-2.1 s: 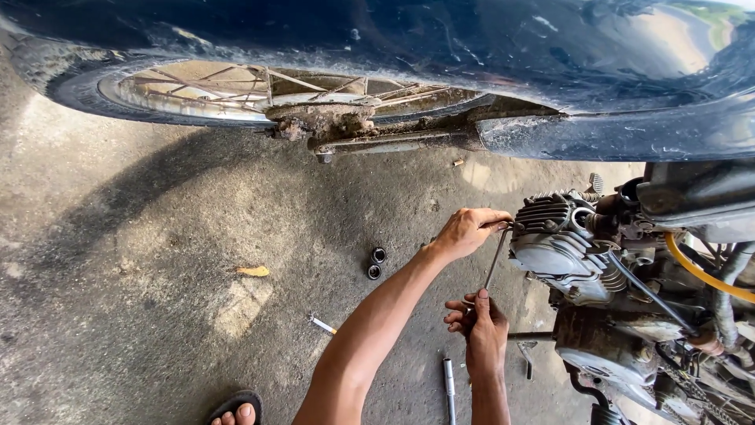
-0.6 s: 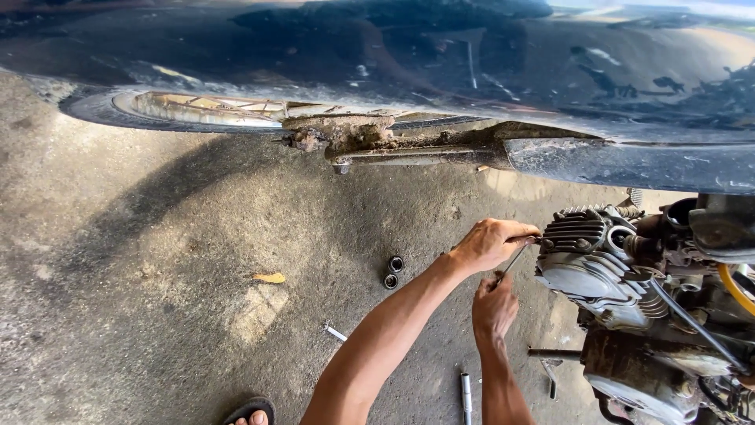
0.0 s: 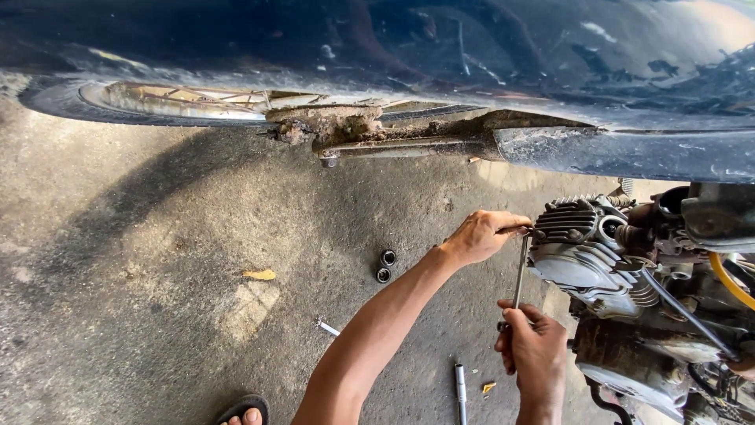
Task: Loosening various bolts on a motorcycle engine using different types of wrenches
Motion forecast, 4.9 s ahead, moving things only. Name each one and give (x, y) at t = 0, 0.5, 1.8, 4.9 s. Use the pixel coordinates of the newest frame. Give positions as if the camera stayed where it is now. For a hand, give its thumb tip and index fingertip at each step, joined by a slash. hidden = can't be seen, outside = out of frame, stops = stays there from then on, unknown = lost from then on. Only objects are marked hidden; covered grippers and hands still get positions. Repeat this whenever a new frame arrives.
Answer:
small offset ring wrench: (519, 281) (520, 274) (504, 276) (478, 390)
left hand: (520, 232)/(533, 224) (522, 232)/(534, 224) (518, 232)/(532, 224) (461, 269)/(471, 229)
right hand: (507, 313)/(500, 303) (507, 302)/(517, 283) (493, 294)/(486, 298) outside/(476, 423)

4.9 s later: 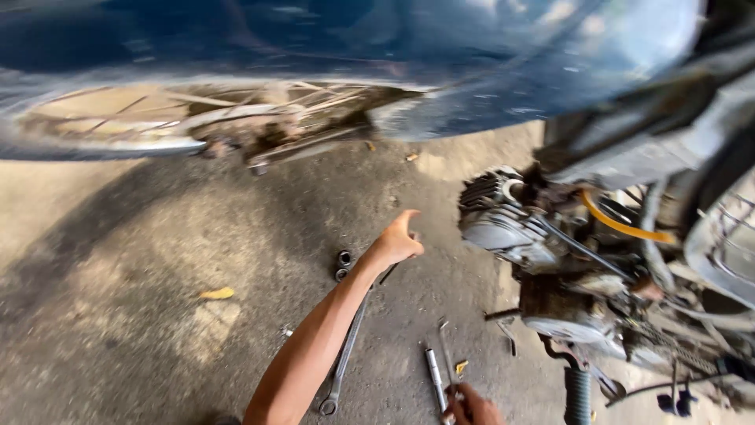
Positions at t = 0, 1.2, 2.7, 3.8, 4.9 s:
small offset ring wrench: (448, 364) (456, 251) (450, 257) (438, 251) (439, 248)
small metal valve adjusting key: hidden (440, 208) (449, 211) (458, 207) (459, 209)
left hand: (414, 251)/(419, 215) (441, 211)/(447, 206) (452, 214)/(461, 209) (456, 211)/(465, 201) (459, 212)/(470, 208)
right hand: (455, 401)/(450, 395) (435, 262)/(440, 255) (436, 271)/(445, 254) (419, 271)/(418, 268) (423, 265)/(417, 264)

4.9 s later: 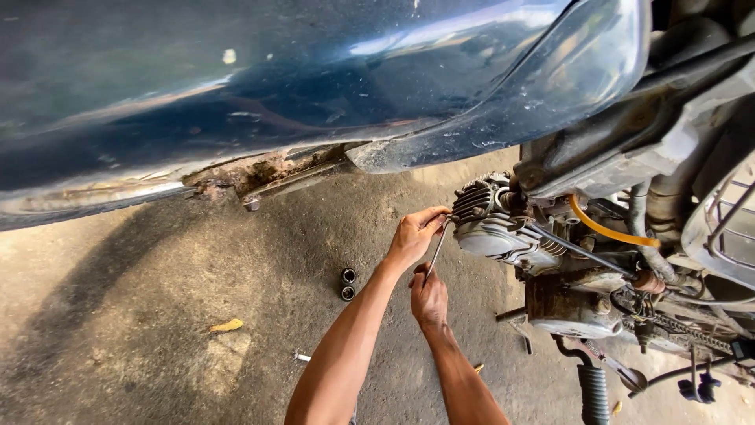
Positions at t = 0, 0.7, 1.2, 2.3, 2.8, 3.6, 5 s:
small offset ring wrench: (435, 254) (409, 366) (417, 363) (419, 397) stops
small metal valve adjusting key: (444, 217) (382, 344) hidden hidden hidden hidden hidden
round metal valve cap: (348, 293) (348, 293) (362, 294) (468, 317) (485, 210) hidden hidden
left hand: (444, 220)/(454, 214) (383, 350)/(383, 344) (369, 298)/(353, 296) (464, 330)/(475, 308) (484, 227)/(482, 202) (508, 209)/(501, 194) (497, 215)/(500, 195)
right hand: (419, 276)/(413, 275) (423, 389)/(425, 401) (424, 403)/(428, 385) (471, 315)/(462, 305) (479, 305)/(456, 296) (426, 347)/(417, 336) (423, 358)/(415, 348)

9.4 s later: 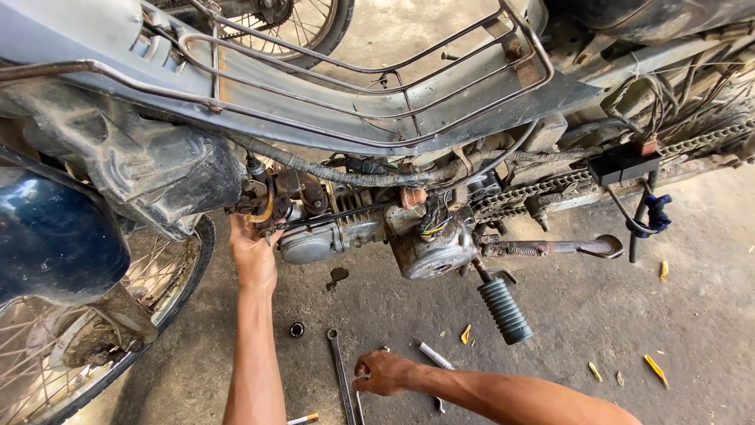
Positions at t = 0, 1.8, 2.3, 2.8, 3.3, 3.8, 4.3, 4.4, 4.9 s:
right hand: (353, 387)/(358, 376) (422, 310)/(423, 291) (420, 308)/(422, 293) (417, 308)/(421, 294) (442, 301)/(445, 284) (446, 303)/(450, 286) (448, 301)/(453, 288) (447, 300)/(453, 289) (442, 303)/(444, 289)

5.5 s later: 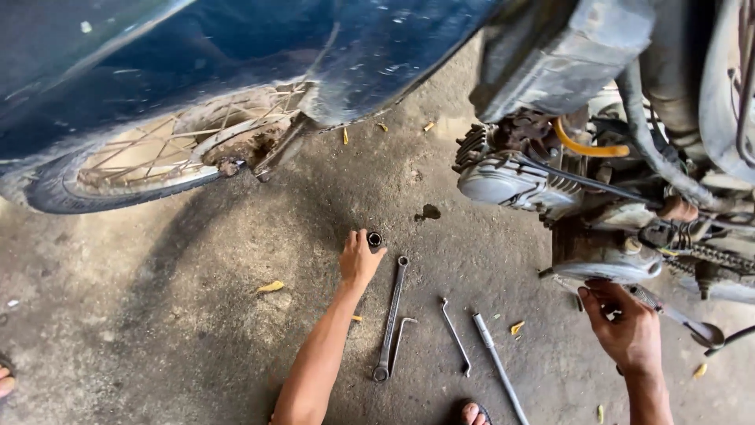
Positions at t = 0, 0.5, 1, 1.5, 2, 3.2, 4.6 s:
round metal valve cap: (374, 240) (406, 206) (438, 175) (457, 176) stops
left hand: (385, 248)/(365, 233) (410, 211)/(408, 200) (447, 182)/(444, 157) (450, 176)/(453, 164) (449, 170)/(454, 170) (447, 172)/(449, 161) (447, 170)/(452, 160)
right hand: (584, 294)/(592, 288) (576, 295)/(583, 290) (587, 287)/(591, 287) (601, 288)/(605, 288) stops

